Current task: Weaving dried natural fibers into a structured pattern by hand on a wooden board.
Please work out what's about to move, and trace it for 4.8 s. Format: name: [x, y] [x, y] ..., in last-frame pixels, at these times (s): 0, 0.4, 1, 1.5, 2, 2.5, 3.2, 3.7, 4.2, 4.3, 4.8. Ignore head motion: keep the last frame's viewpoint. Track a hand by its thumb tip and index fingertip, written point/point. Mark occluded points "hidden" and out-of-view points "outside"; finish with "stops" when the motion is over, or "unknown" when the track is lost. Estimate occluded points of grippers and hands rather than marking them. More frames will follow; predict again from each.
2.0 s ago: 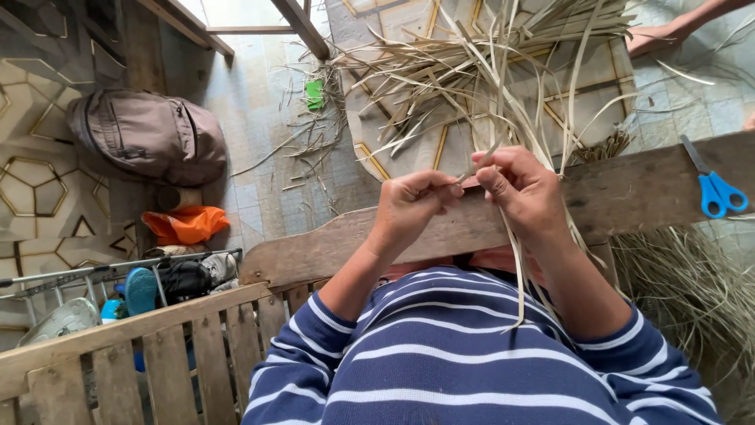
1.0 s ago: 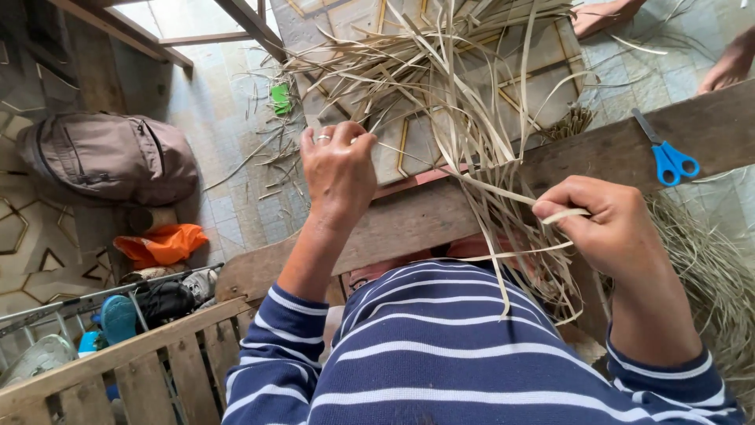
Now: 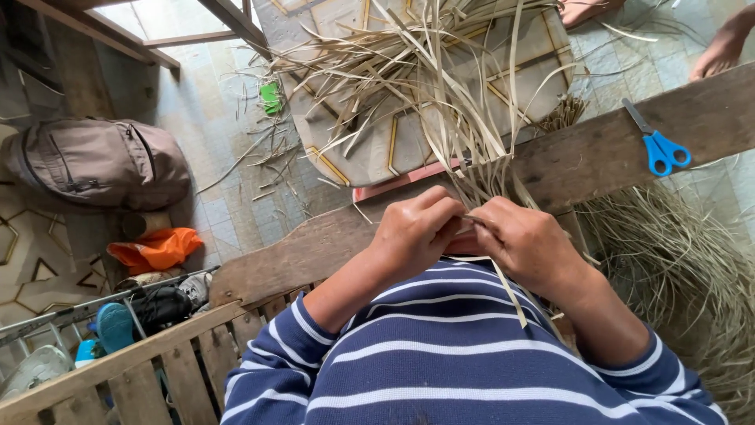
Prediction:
partly woven bundle of dried fiber strips: [481, 168] [481, 168] [481, 168] [481, 168] [481, 168] [481, 168] [481, 168] [481, 168] [465, 167] stops
single dried fiber strip: [467, 217] [453, 188] [477, 216] [489, 197] [476, 184] [472, 153] [479, 158] [477, 160] [459, 162] stops
left hand: [462, 218]/[461, 217] [438, 185]/[436, 192] [468, 214]/[472, 207] [472, 205]/[473, 199] [456, 194]/[462, 188] [459, 161]/[456, 155] [455, 169]/[457, 163] [455, 173]/[453, 170] [453, 172]/[454, 165] [454, 173]/[455, 166] [446, 174]/[451, 166]
right hand: [470, 227]/[470, 219] [571, 167]/[557, 145] [480, 225]/[475, 212] [504, 213]/[504, 208] [503, 185]/[503, 181] [496, 155]/[494, 150] [528, 149]/[529, 145] [534, 147]/[533, 131] [469, 160]/[470, 159] [468, 167]/[470, 164] [468, 163]/[467, 158]

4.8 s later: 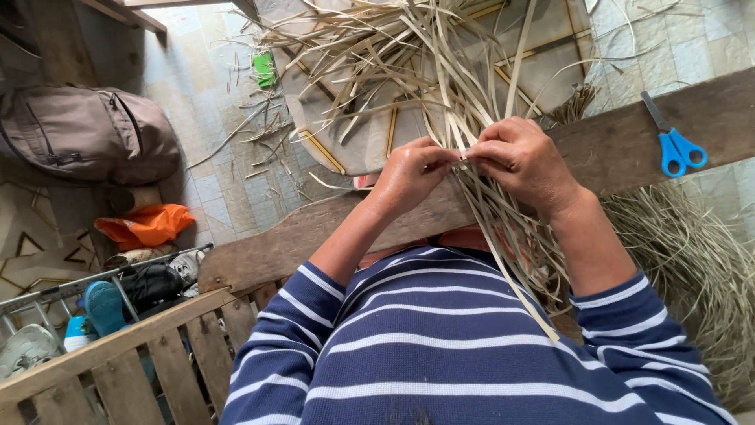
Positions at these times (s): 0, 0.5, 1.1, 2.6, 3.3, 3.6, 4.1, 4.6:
partly woven bundle of dried fiber strips: [468, 159] [475, 155] [529, 139] [530, 146] stops
single dried fiber strip: [462, 153] [451, 159] [477, 134] [477, 143] stops
left hand: [449, 169]/[454, 160] [426, 149]/[436, 136] [456, 192]/[479, 184] [475, 182]/[496, 179] [457, 174]/[505, 170] [483, 185]/[494, 184] [480, 182]/[500, 178] [480, 177]/[503, 174]
right hand: [473, 159]/[472, 154] [483, 150]/[481, 149] [550, 134]/[556, 135] [550, 137]/[554, 139] stops

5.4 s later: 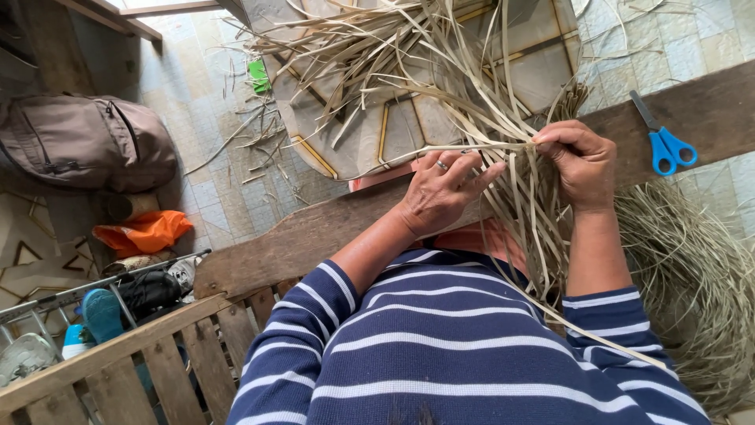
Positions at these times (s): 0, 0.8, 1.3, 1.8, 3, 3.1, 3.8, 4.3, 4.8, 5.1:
partly woven bundle of dried fiber strips: [520, 148] [518, 150] [504, 158] [497, 159] [507, 153] [507, 152] stops
single dried fiber strip: [466, 148] [462, 150] [448, 140] [442, 140] [451, 136] stops
left hand: [466, 174]/[502, 166] [474, 173]/[501, 163] [469, 170]/[489, 158] [463, 171]/[487, 162] [459, 169]/[489, 173] [461, 165]/[499, 169] [472, 171]/[487, 170] [469, 168]/[492, 172] [469, 177]/[479, 184] [457, 177]/[484, 184]
right hand: [537, 140]/[540, 141] [531, 143]/[538, 144] [513, 152]/[519, 151] [506, 157]/[512, 155] [519, 148]/[526, 147] [521, 146]/[527, 146] [524, 143]/[532, 142] [524, 143]/[531, 142] [525, 143]/[532, 142] [530, 145]/[533, 142]

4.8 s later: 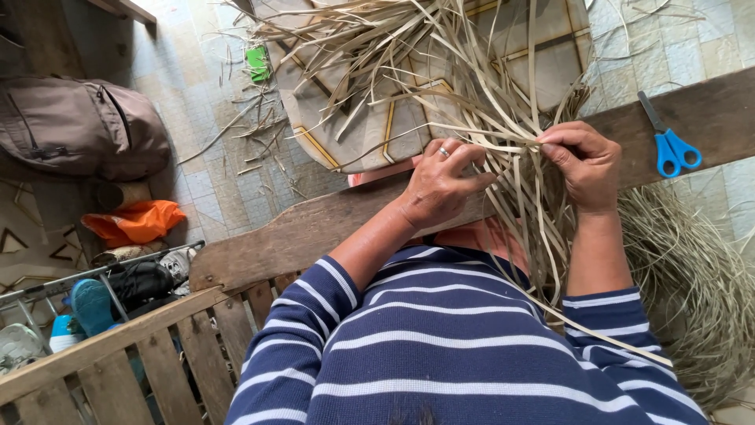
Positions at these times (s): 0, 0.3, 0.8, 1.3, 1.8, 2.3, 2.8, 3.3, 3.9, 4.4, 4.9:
partly woven bundle of dried fiber strips: [525, 146] [523, 146] [507, 153] [505, 155] [517, 164] [517, 164] [515, 163] [514, 166] [509, 166] [485, 171] [464, 193]
single dried fiber strip: [465, 130] [464, 129] [453, 128] [461, 123] [434, 182] [420, 178] [420, 184] [424, 191] [462, 177] [509, 127] [450, 139]
left hand: [480, 175]/[489, 182] [467, 174]/[495, 183] [469, 169]/[491, 161] [489, 169]/[495, 159] [480, 167]/[487, 163] [478, 172]/[483, 165] [479, 170]/[483, 166] [480, 171]/[484, 168] [471, 166]/[478, 162] [438, 169]/[442, 168] [412, 178]/[419, 169]
right hand: [535, 141]/[543, 140] [541, 144]/[544, 141] [515, 151]/[522, 150] [511, 150]/[516, 150] [491, 200]/[495, 201] [487, 209]/[492, 208] [491, 204]/[495, 203] [500, 202]/[504, 199] [533, 188]/[532, 190] [560, 170]/[562, 169] [523, 169]/[525, 166]

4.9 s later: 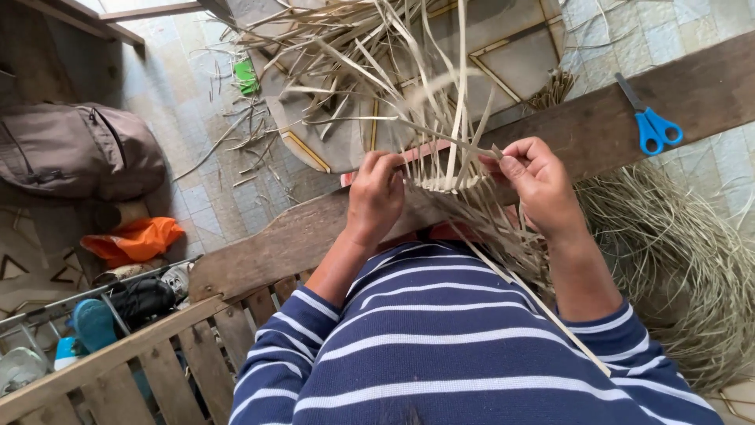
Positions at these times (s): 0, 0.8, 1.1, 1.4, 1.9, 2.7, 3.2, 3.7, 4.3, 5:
partly woven bundle of dried fiber strips: [448, 183] [434, 185] [418, 184] [406, 188] [393, 190] [417, 187] [426, 190] [426, 188] [414, 169] [401, 177]
single dried fiber strip: [431, 131] [384, 199] [387, 191] [364, 197] [337, 179] [403, 186] [416, 188] [420, 192] [405, 166] [394, 178]
left hand: [397, 173]/[402, 163] [413, 190]/[413, 183] [401, 189]/[402, 183] [396, 208]/[389, 207] [370, 185]/[365, 188] [390, 186]/[385, 189] [397, 196]/[398, 195] [401, 201]/[403, 198] [374, 175]/[388, 170] [382, 179]/[383, 174]
right hand: [503, 155]/[505, 152] [455, 177]/[456, 174] [436, 180]/[437, 178] [423, 182]/[424, 179] [412, 182]/[413, 180] [460, 186]/[455, 159] [452, 193]/[454, 169] [450, 188]/[458, 167] [431, 163]/[432, 155] [424, 168]/[410, 163]

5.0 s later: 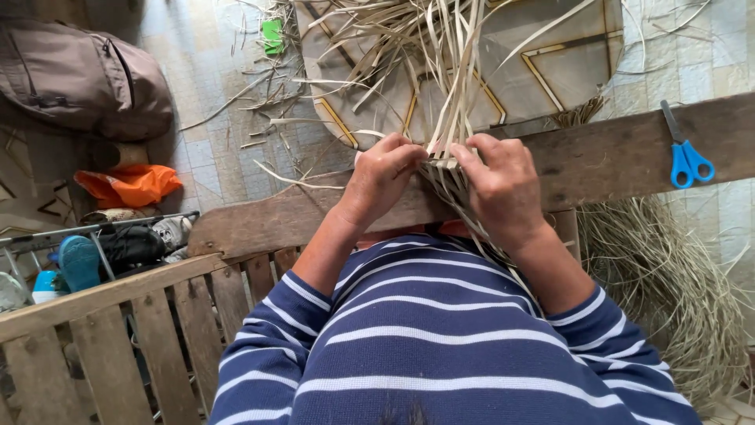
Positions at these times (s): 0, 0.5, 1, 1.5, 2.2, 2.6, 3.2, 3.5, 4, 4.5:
partly woven bundle of dried fiber strips: [442, 163] [436, 165] [430, 167] [433, 173] [439, 165] [450, 149] [467, 139] [467, 142] [484, 148] [486, 150]
left hand: [419, 163]/[424, 157] [422, 162]/[427, 162] [418, 161]/[425, 161] [423, 166]/[423, 159] [424, 167]/[432, 148] [437, 161]/[444, 138] [455, 144]/[464, 134] [461, 147]/[465, 137] [461, 144]/[467, 134] [464, 145]/[474, 136]
right hand: [469, 158]/[456, 150] [440, 164]/[445, 163] [436, 165]/[441, 165] [436, 171]/[443, 169] [444, 163]/[453, 166] [457, 152]/[463, 154] [474, 139]/[475, 138] [468, 144]/[474, 144] [519, 137]/[523, 132] [499, 148]/[503, 141]

